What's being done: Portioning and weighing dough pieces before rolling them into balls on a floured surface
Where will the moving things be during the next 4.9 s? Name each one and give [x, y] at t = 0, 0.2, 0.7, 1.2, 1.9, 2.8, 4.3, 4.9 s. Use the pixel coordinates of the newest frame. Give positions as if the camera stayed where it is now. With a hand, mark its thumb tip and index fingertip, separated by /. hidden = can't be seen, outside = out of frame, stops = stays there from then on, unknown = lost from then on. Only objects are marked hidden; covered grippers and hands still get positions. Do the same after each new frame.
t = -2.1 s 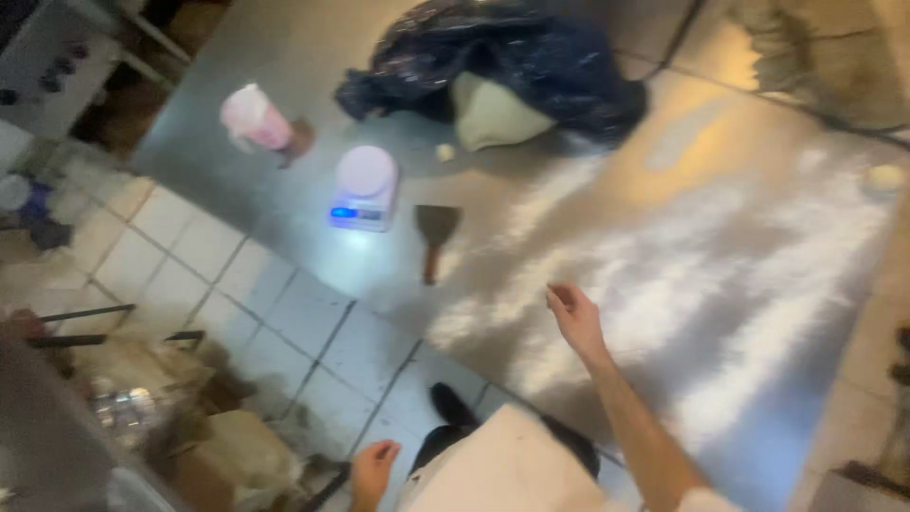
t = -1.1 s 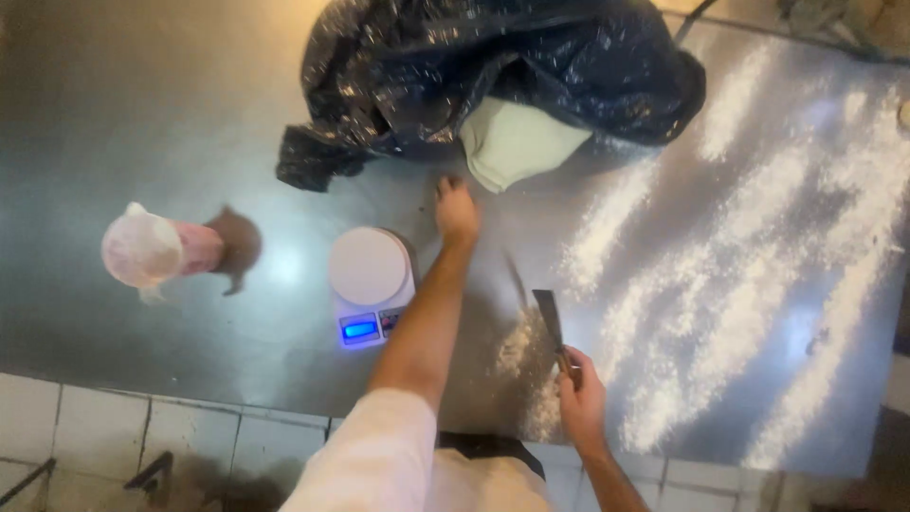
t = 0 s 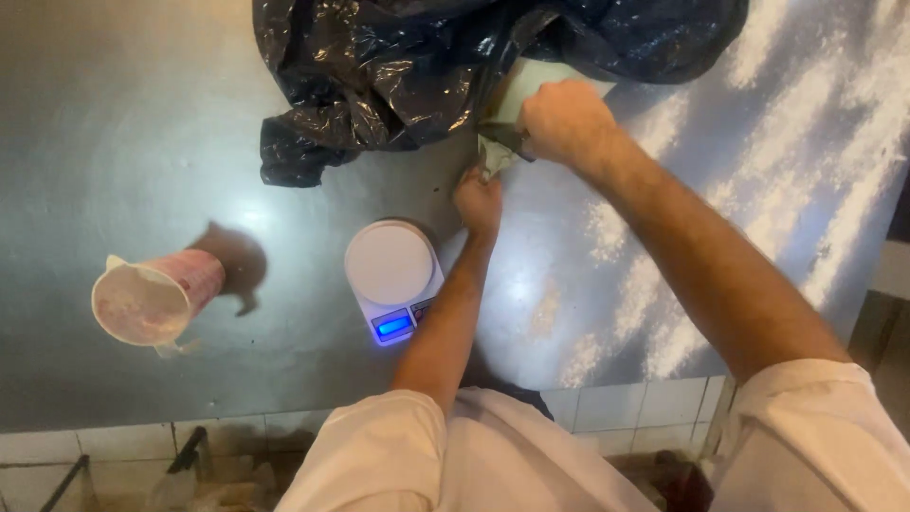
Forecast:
dough scraper with wooden handle: [506, 138] [489, 146] [556, 339] [540, 426] [538, 374] [585, 344] [543, 387] [512, 377]
dough portion: [493, 156] [490, 169] [389, 293] [383, 262] stops
left hand: [494, 181]/[484, 158] [485, 186]/[475, 180] [399, 295]/[376, 265] [412, 288]/[421, 282] [345, 298]/[341, 296] [493, 143]/[480, 129] [338, 289]/[320, 266] [303, 350]/[302, 345]
right hand: [535, 136]/[546, 142] [511, 158]/[519, 151] [576, 369]/[581, 349] [556, 450]/[563, 432] [534, 411]/[543, 394] [576, 384]/[585, 368] [555, 418]/[561, 406] [530, 407]/[535, 391]

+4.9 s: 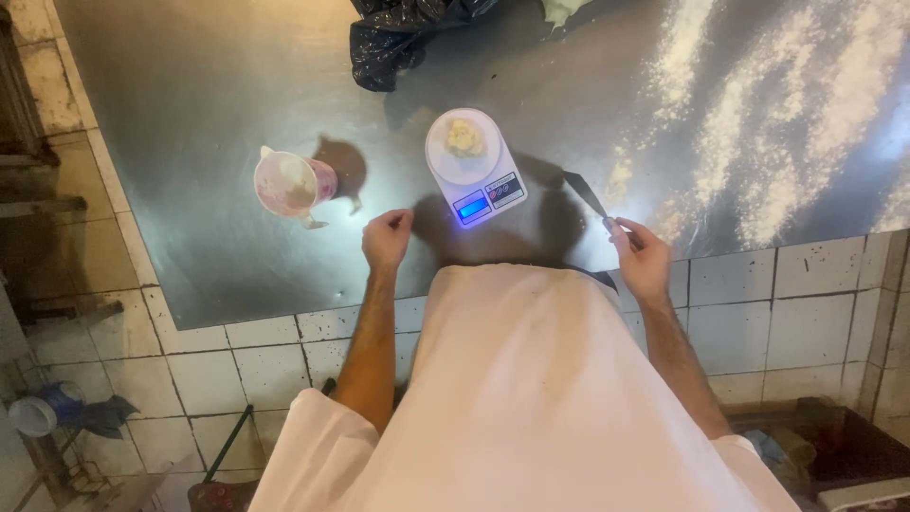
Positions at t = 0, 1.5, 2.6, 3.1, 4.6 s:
dough scraper with wooden handle: [593, 202] [539, 110] [533, 124] stops
dough portion: [464, 138] [455, 129] [413, 271] [450, 289] [850, 316]
left hand: [410, 213]/[409, 212] [462, 140]/[447, 116] [382, 255]/[409, 261] [413, 273]/[439, 255] [858, 336]/[884, 274]
right hand: [614, 231]/[618, 218] [554, 147]/[562, 130] [416, 249]/[420, 264] [449, 319]/[455, 297] [811, 321]/[843, 288]

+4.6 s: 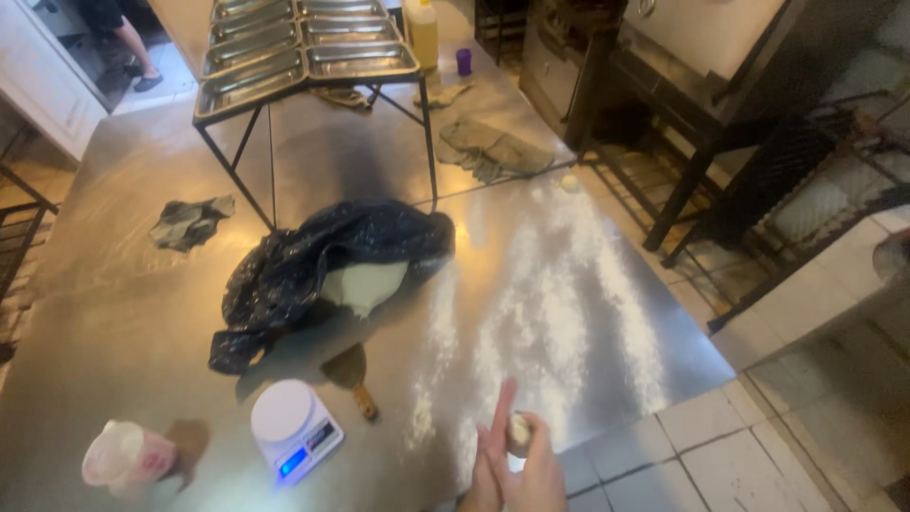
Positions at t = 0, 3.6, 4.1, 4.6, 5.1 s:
dough portion: [518, 431] [501, 461] [488, 468] [494, 447] [543, 409]
left hand: [472, 422]/[500, 385] [459, 467]/[466, 460] [472, 444]/[457, 452] [486, 441]/[489, 426] [498, 444]/[478, 399]
right hand: [497, 444]/[519, 416] [483, 470]/[478, 455] [486, 453]/[492, 443] [495, 474]/[478, 474] [542, 429]/[516, 391]

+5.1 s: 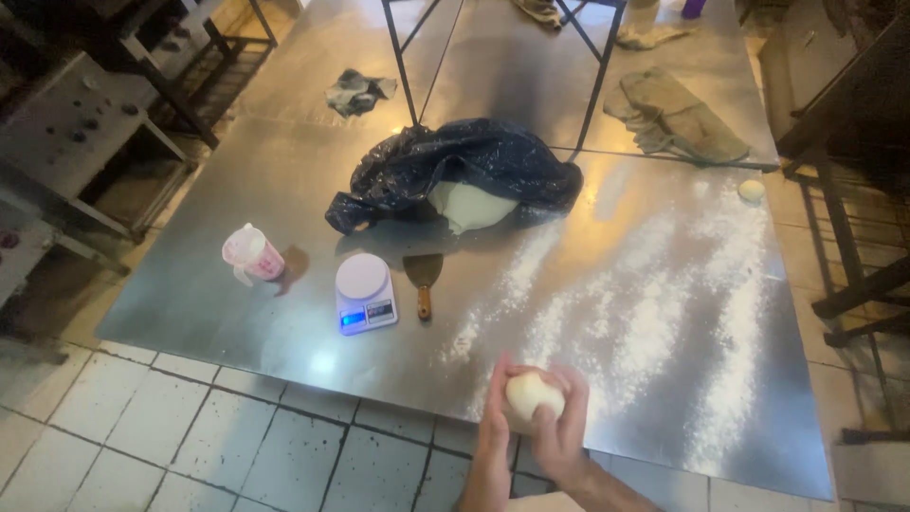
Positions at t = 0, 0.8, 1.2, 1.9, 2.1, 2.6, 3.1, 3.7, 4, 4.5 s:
dough portion: [533, 395] [669, 338] [719, 329] [710, 265] [712, 262] [739, 261] [755, 213] [750, 222] stops
left hand: [485, 402]/[494, 355] [594, 340]/[630, 288] [677, 297]/[691, 259] [659, 255]/[682, 264] [675, 249]/[690, 261] [691, 263]/[670, 260] [663, 306]/[653, 302] [637, 325]/[631, 321] [594, 340]/[590, 335] [428, 309]/[412, 305]
right hand: [537, 414]/[534, 367] [704, 327]/[639, 289] [742, 346]/[673, 331] [792, 280]/[712, 273] [758, 279]/[716, 264] [750, 261]/[731, 258] [775, 221]/[786, 222] [757, 243]/[762, 237] [656, 316]/[663, 303] [621, 365]/[613, 358]

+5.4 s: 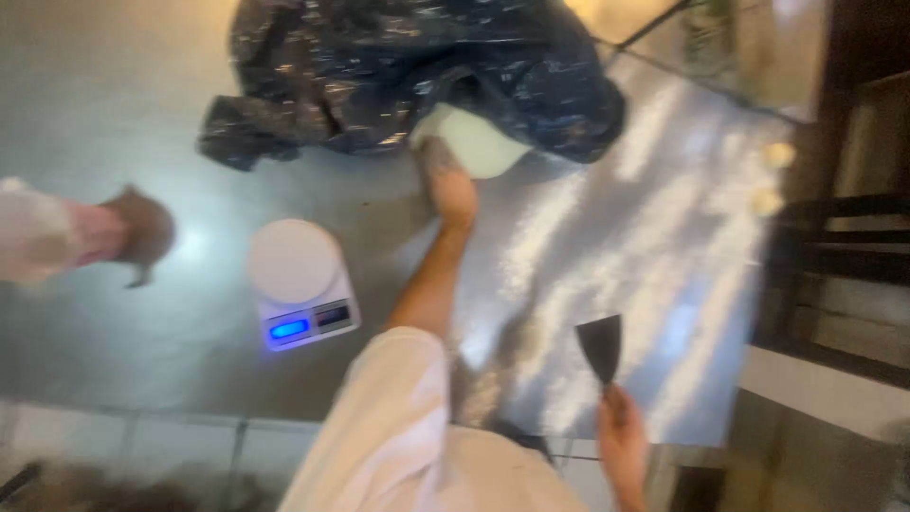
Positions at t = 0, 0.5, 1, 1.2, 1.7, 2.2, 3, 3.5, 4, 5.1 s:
dough scraper with wooden handle: [603, 357] [462, 188] [441, 173] [443, 178] [510, 259] [534, 334] [514, 346] [527, 327] [549, 344] [439, 198]
dough portion: hidden [442, 201] [438, 196] [444, 204] [440, 199] [435, 244] [431, 276] [303, 254] [294, 262] [294, 262]
left hand: [481, 185]/[446, 150] [443, 206]/[438, 202] [450, 206]/[429, 186] [440, 218]/[434, 208] [455, 218]/[427, 186] [431, 245]/[435, 229] [425, 279]/[431, 258] [319, 276]/[283, 236] [462, 213]/[433, 180] [401, 251]/[390, 242]
right hand: [602, 395]/[611, 381] [487, 198]/[489, 197] [467, 179]/[471, 179] [468, 177]/[469, 180] [526, 299]/[528, 287] [547, 372]/[554, 357] [532, 376]/[540, 362] [546, 369]/[553, 356] [576, 385]/[577, 372] [476, 207]/[469, 209]

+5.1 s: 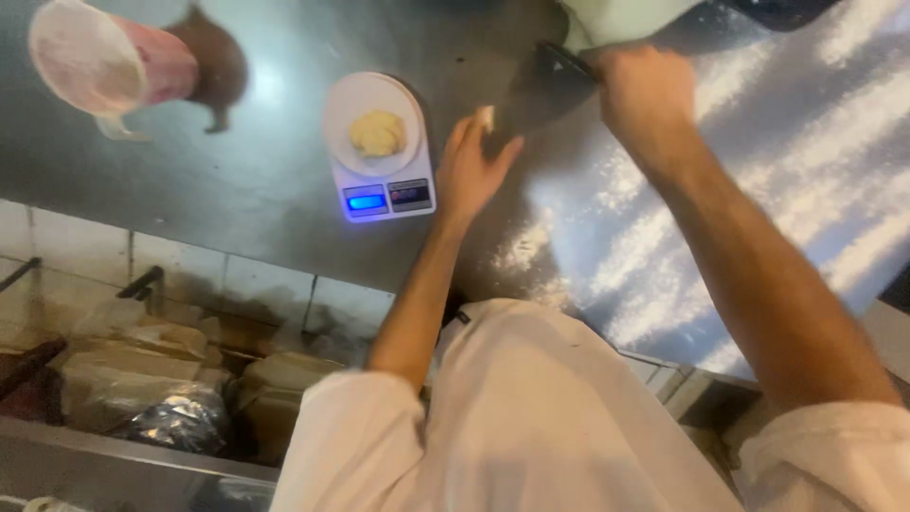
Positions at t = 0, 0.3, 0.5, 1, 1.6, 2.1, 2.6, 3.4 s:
dough scraper with wooden handle: [566, 67] [555, 144] [575, 202] [619, 234] [605, 171] [632, 94] [582, 86] [585, 204]
small dough scrap: [485, 118] [364, 140] hidden hidden hidden hidden hidden hidden
small dough scrap: hidden hidden hidden hidden hidden [564, 66] [498, 123] hidden
left hand: [504, 135]/[492, 121] [390, 150]/[389, 148] [386, 150]/[367, 102] [306, 146]/[295, 154] [550, 131]/[528, 81] [566, 72]/[562, 70] [511, 148]/[496, 129] [328, 179]/[322, 180]
right hand: [614, 86]/[603, 88] [587, 185]/[587, 167] [599, 239]/[603, 223] [655, 268]/[658, 262] [634, 225]/[644, 210] [657, 124]/[679, 108] [607, 92]/[625, 77] [660, 231]/[647, 232]

